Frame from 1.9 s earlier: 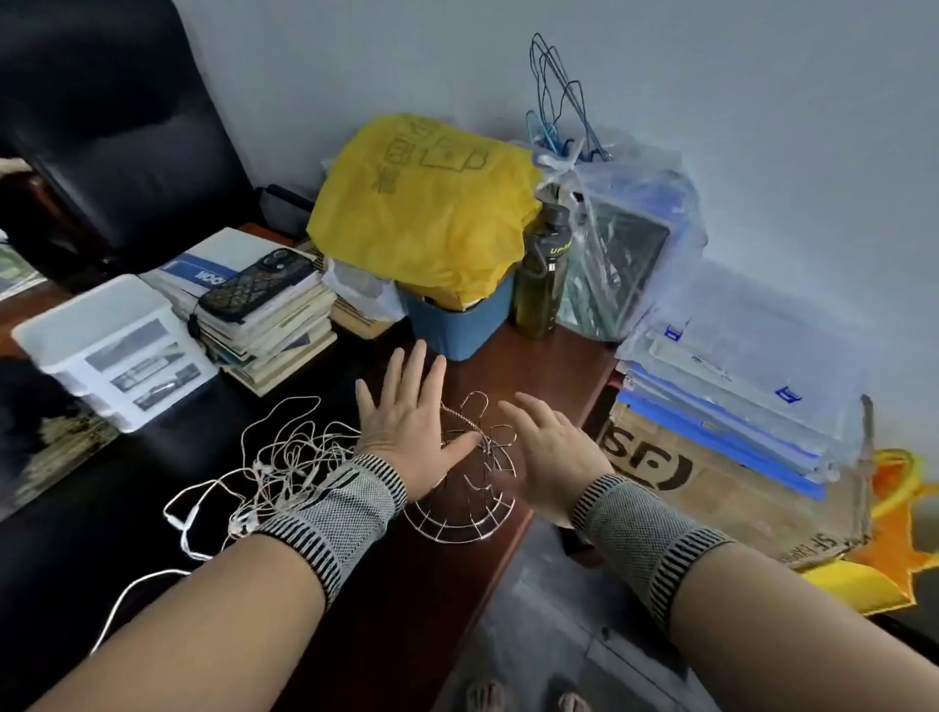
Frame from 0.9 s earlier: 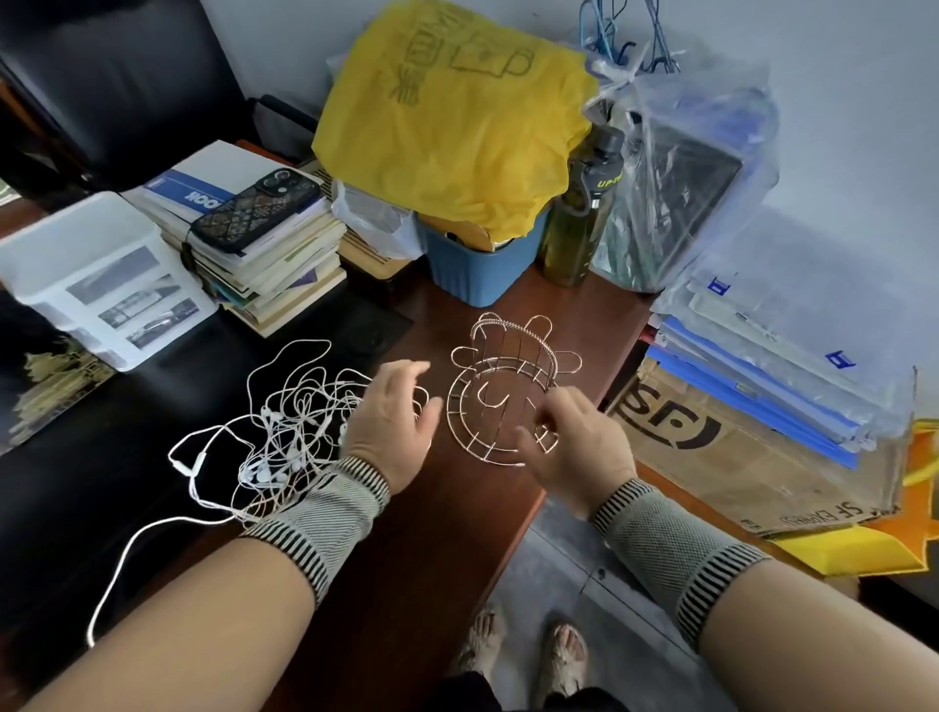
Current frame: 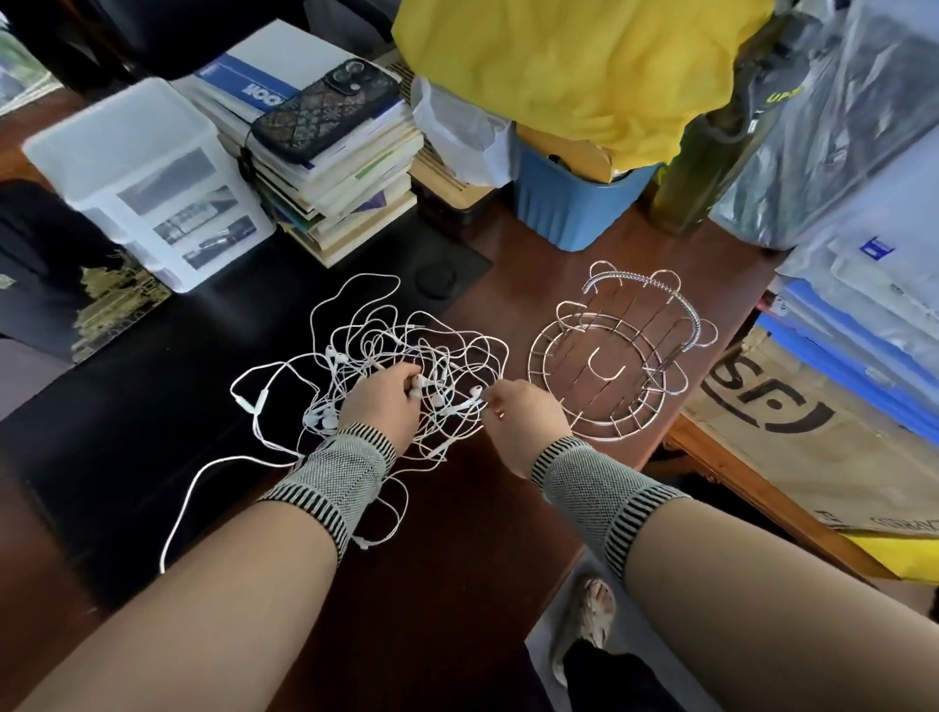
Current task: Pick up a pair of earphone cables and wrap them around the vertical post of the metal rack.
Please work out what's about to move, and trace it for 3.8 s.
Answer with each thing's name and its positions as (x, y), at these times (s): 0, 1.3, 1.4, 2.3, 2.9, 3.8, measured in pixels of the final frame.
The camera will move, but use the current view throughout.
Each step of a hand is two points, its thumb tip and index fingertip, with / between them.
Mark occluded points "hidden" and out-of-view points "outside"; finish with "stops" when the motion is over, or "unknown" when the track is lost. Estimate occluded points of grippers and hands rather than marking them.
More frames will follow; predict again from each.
white wired earphones: (467, 401) (523, 408) (532, 406) (537, 444) (573, 446) (564, 459)
left hand: (415, 386)/(416, 364) (533, 415)/(518, 398) (536, 404)/(518, 411) (509, 361)/(515, 392) (544, 478)/(532, 456) (545, 427)/(526, 424)
right hand: (486, 402)/(482, 389) (552, 404)/(556, 419) (559, 403)/(562, 422) (581, 450)/(579, 467) (651, 419)/(664, 432) (580, 479)/(582, 492)

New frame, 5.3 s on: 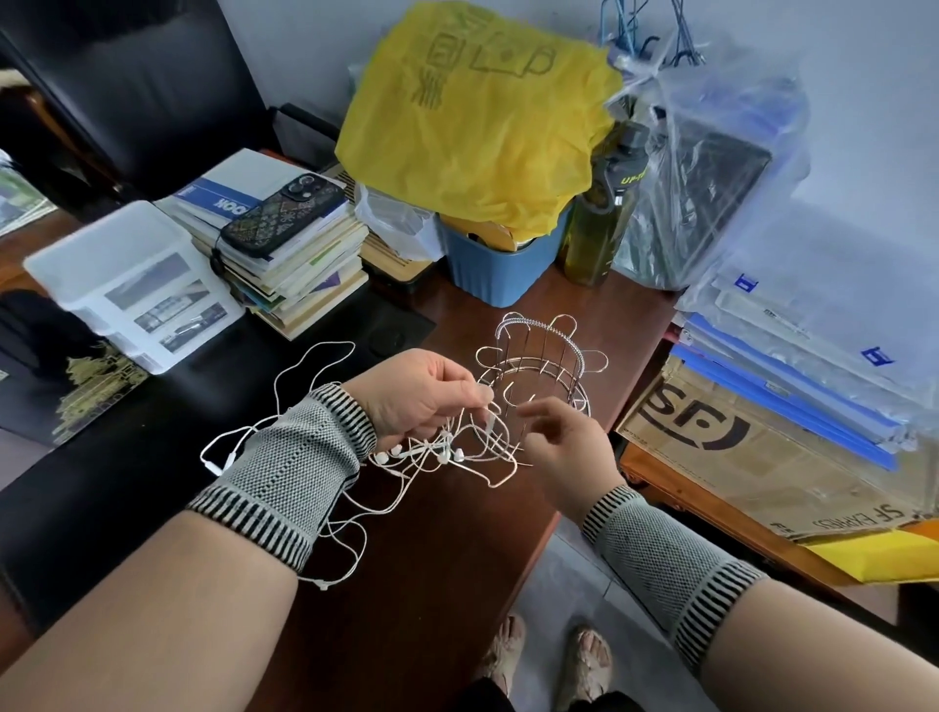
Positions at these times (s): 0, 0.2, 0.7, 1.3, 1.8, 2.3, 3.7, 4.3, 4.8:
white wired earphones: (484, 426) (490, 414) (515, 350) (494, 367) (507, 412) (517, 394) (505, 377) (548, 367) (533, 373)
tangled bunch of white earphones: (367, 458) (383, 457) (386, 446) (390, 441) (393, 459) (388, 456) (353, 420) stops
metal wire rack: (537, 374) (537, 374) (537, 374) (537, 374) (537, 374) (537, 374) (561, 366) (590, 346) (590, 346)
left hand: (494, 392)/(484, 421) (505, 375)/(496, 409) (471, 346)/(458, 362) (394, 318)/(397, 340) (504, 392)/(516, 340) (476, 376)/(483, 401) (507, 359)/(497, 382) (543, 386)/(542, 398) (501, 399)/(501, 412)
right hand: (528, 437)/(510, 416) (479, 430)/(479, 437) (545, 375)/(540, 390) (541, 408)/(547, 422) (532, 389)/(520, 410) (542, 398)/(539, 399) (555, 374)/(559, 387) (558, 374)/(555, 408) (583, 380)/(575, 398)

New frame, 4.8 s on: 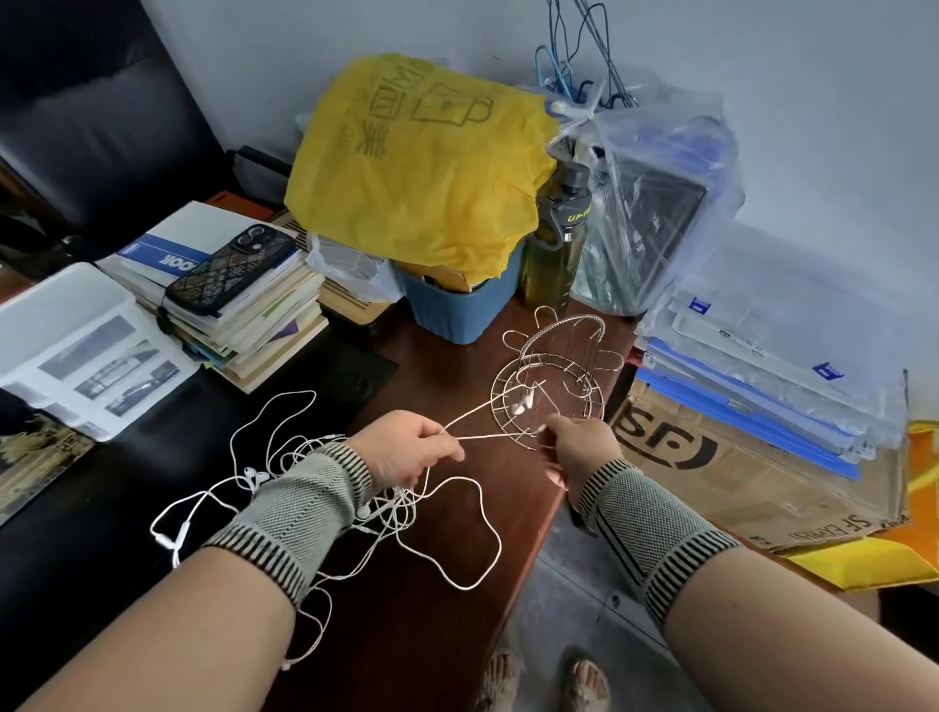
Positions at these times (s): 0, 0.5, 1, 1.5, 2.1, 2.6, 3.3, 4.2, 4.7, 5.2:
white wired earphones: (491, 418) (493, 435) (495, 409) (503, 389) (490, 411) (471, 427) (454, 431) (484, 454) (493, 470) (506, 470)
tangled bunch of white earphones: (315, 492) (315, 492) (315, 492) (315, 492) (315, 492) (315, 492) (308, 517) (348, 488) stops
left hand: (460, 450)/(460, 464) (494, 479)/(493, 486) (461, 422)/(457, 434) (479, 403)/(480, 417) (457, 455)/(452, 460) (422, 492)/(437, 492) (379, 422)/(378, 443) (452, 511)/(440, 528) (450, 453)/(432, 471) (390, 404)/(360, 442)
right hand: (544, 420)/(537, 440) (517, 426)/(502, 460) (525, 426)/(513, 428) (547, 351)/(544, 350) (537, 413)/(523, 409) (451, 427)/(440, 447) (473, 427)/(473, 439) (459, 526)/(433, 462) (493, 486)/(507, 502) (529, 463)/(556, 508)

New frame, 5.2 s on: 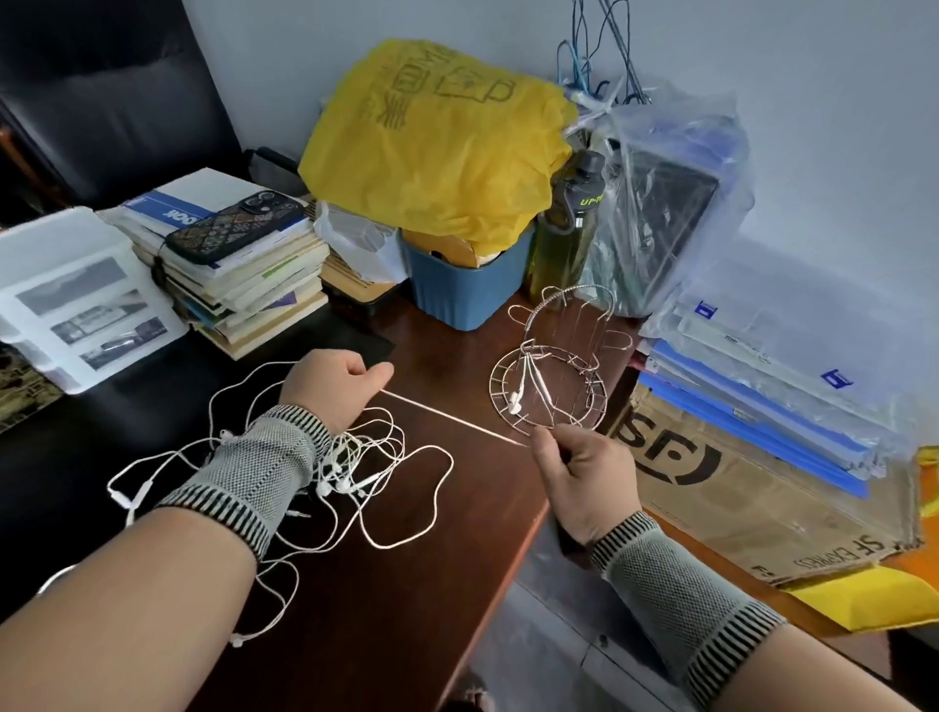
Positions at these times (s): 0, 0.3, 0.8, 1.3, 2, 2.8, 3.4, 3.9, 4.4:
white wired earphones: (506, 433) (532, 437) (486, 535) (496, 490) (502, 477) (491, 465) (484, 492) (513, 508) (553, 482)
left hand: (388, 361)/(352, 394) (383, 350)/(349, 388) (406, 407)/(350, 447) (380, 443)/(365, 459) (389, 436)/(384, 451) (367, 434)/(364, 441) (407, 449)/(403, 455) (402, 448)/(403, 458) (503, 385)/(507, 362)
right hand: (533, 422)/(559, 473) (561, 433)/(581, 478) (504, 573)/(535, 538) (545, 501)/(559, 531) (561, 469)/(546, 483) (506, 460)/(495, 477) (403, 475)/(393, 505) (568, 484)/(560, 527) (620, 450)/(634, 500)

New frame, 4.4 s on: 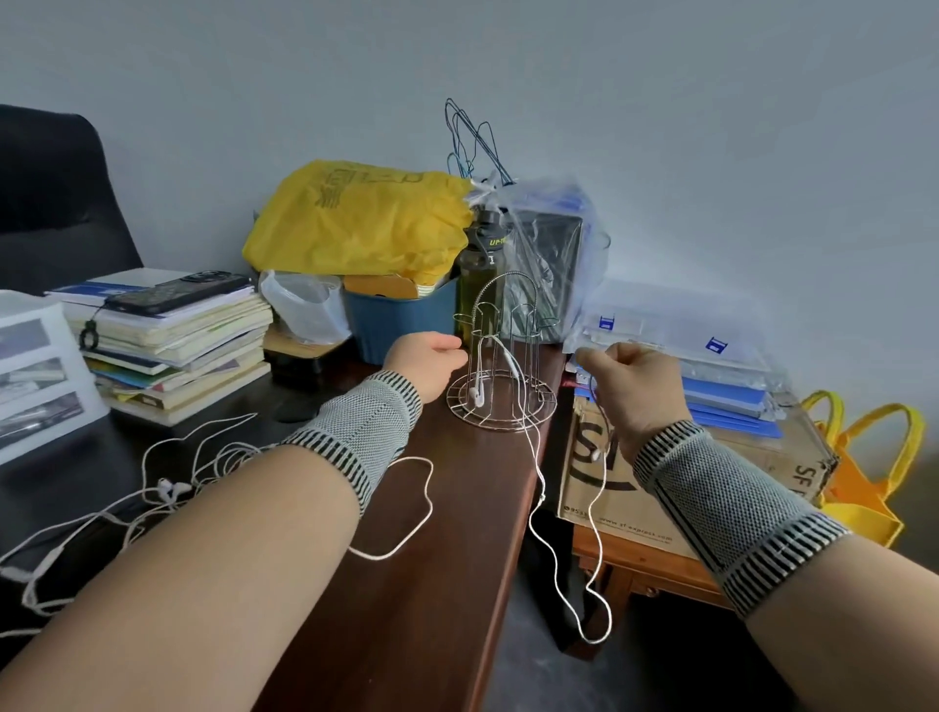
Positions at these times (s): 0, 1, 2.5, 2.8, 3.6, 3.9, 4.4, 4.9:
white wired earphones: (531, 418) (502, 355) (491, 385) (481, 384) (495, 373) (501, 395) (497, 433) (489, 433)
metal wire rack: (503, 355) (503, 355) (503, 355) (503, 355) (505, 358) (500, 378) (493, 407) (493, 407)
left hand: (465, 352)/(463, 340) (485, 361)/(488, 361) (495, 366)/(493, 366) (494, 369)/(493, 365) (490, 374)/(486, 351) (487, 398)/(483, 378) (481, 425)/(465, 392) (473, 420)/(484, 436)
right hand: (577, 351)/(602, 374) (508, 377)/(525, 355) (510, 396)/(506, 402) (506, 394)/(491, 389) (519, 399)/(515, 413) (532, 413)/(527, 428) (513, 448)/(506, 466) (504, 441)/(497, 463)

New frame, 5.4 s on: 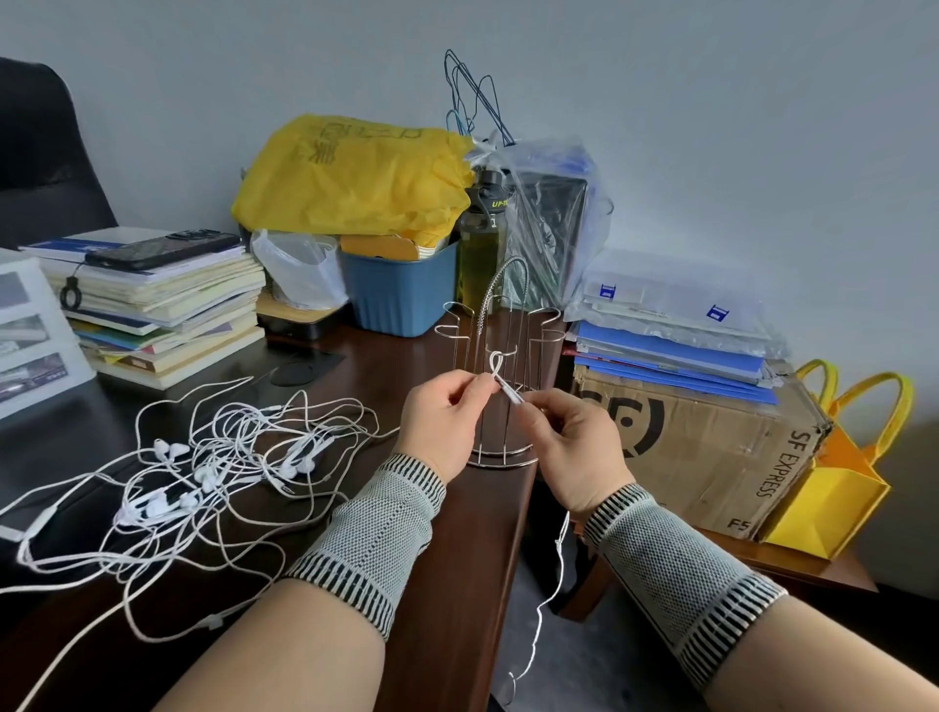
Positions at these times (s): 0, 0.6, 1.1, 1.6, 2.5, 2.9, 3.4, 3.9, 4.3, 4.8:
white wired earphones: (506, 386) (498, 383) (505, 370) (521, 381) (530, 391) (520, 403) (519, 396) (518, 386) (517, 384) (519, 400)
metal wire rack: (502, 366) (502, 367) (502, 367) (502, 380) stops
left hand: (489, 372)/(499, 396) (486, 367)/(491, 370) (485, 350)/(467, 338) (502, 367)/(493, 377) (509, 372)/(509, 381) (505, 376)/(494, 370) (504, 381)/(503, 380) (508, 387)/(513, 394) (514, 384)/(515, 379) (512, 400)/(517, 385)
right hand: (520, 400)/(510, 411) (509, 390)/(499, 398) (526, 381)/(516, 397) (536, 388)/(553, 420) (550, 406)/(549, 421) (531, 424)/(536, 442) (536, 406)/(541, 422) (536, 368)/(547, 389) (535, 364)/(548, 384) (533, 415)/(545, 424)

